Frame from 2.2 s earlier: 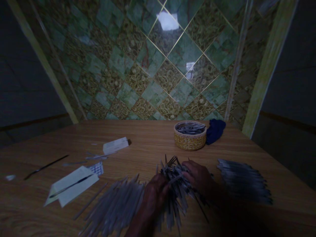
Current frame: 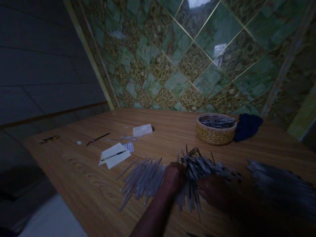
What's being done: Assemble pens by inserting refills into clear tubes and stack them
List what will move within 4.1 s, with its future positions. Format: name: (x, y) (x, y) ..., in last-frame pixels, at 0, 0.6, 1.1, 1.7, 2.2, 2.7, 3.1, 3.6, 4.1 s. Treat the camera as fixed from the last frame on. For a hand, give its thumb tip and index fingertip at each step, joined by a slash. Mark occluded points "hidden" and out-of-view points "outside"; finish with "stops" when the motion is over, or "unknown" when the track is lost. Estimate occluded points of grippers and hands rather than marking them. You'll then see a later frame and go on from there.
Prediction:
clear pen tube: hidden hidden hidden (169, 162) (169, 160) (166, 160) (172, 162) (184, 170) (193, 167)
left hand: (181, 173)/(184, 174) (170, 170)/(172, 171) unknown
right hand: (200, 190)/(201, 192) (203, 191)/(200, 194) (206, 187)/(202, 191) (197, 190)/(198, 196) (198, 190)/(199, 196) (198, 191)/(198, 198) (197, 187)/(197, 195) (195, 183)/(192, 174) (202, 171)/(197, 170)

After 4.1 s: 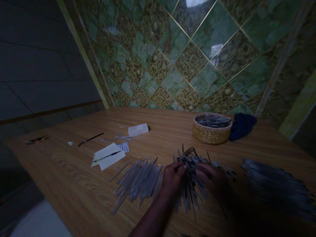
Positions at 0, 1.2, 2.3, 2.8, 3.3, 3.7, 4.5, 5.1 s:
clear pen tube: (189, 167) (177, 162) (187, 174) (188, 175) (189, 178) stops
left hand: (187, 166)/(188, 167) (179, 160)/(179, 161) (193, 174)/(194, 177) (194, 175)/(194, 182) (194, 178)/(190, 185) (193, 181)/(187, 188) (192, 180)/(189, 185) (191, 181)/(189, 185)
right hand: (198, 172)/(193, 171) (198, 185)/(197, 187) (199, 168)/(197, 168) (197, 171)/(196, 172) (196, 175)/(196, 177) (196, 176)/(200, 182) (195, 173)/(199, 179) (195, 174)/(198, 179)

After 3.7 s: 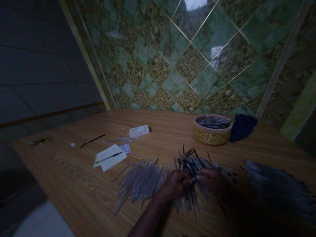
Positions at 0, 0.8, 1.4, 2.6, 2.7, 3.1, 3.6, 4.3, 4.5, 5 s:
clear pen tube: (191, 180) (191, 178) (191, 178) (198, 176) (199, 175) (198, 173) (217, 174) (212, 180) (211, 181) (228, 182)
left hand: (194, 182)/(188, 188) (193, 181)/(190, 186) (192, 181)/(190, 186) (194, 181)/(193, 184) (195, 181)/(193, 184) (193, 179)/(194, 181) (192, 179)/(194, 180) (199, 182)/(196, 178) (199, 179)/(196, 173) (211, 187)/(207, 182)
right hand: (197, 177)/(201, 183) (196, 174)/(200, 180) (196, 175)/(199, 180) (197, 174)/(202, 183) (198, 174)/(203, 183) (197, 171)/(203, 180) (218, 170)/(221, 181) (225, 177)/(227, 188) (233, 183)/(222, 178) (235, 178)/(230, 176)

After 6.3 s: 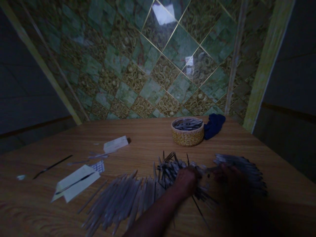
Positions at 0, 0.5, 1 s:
clear pen tube: (213, 169) (182, 177) (178, 177)
left hand: (194, 182)/(198, 181) (169, 175)/(167, 176) (167, 177)/(164, 178)
right hand: (222, 164)/(217, 172) (193, 177)/(191, 182) (183, 178)/(183, 184)

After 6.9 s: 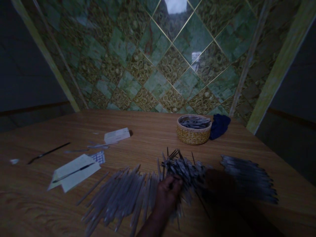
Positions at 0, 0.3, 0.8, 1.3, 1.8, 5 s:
clear pen tube: (198, 176) (197, 180) (194, 188) (191, 188) (192, 190) hidden
left hand: (181, 181)/(183, 183) (181, 179)/(179, 179) (179, 178)/(177, 178) (184, 181)/(182, 183) (186, 183)/(184, 185) (170, 174)/(168, 181)
right hand: (206, 178)/(207, 182) (212, 186)/(214, 187) (202, 188)/(202, 191) (199, 192)/(194, 192) (197, 194)/(195, 196) (203, 201)/(203, 191)

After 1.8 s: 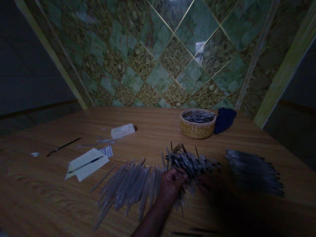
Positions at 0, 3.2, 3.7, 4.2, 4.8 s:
clear pen tube: (195, 181) hidden hidden hidden (193, 189)
left hand: (189, 175)/(187, 177) (173, 166)/(172, 172) (171, 164)/(170, 170) (181, 171)/(177, 175) (193, 180)/(192, 180)
right hand: (200, 184)/(197, 186) (206, 191)/(206, 182) unknown

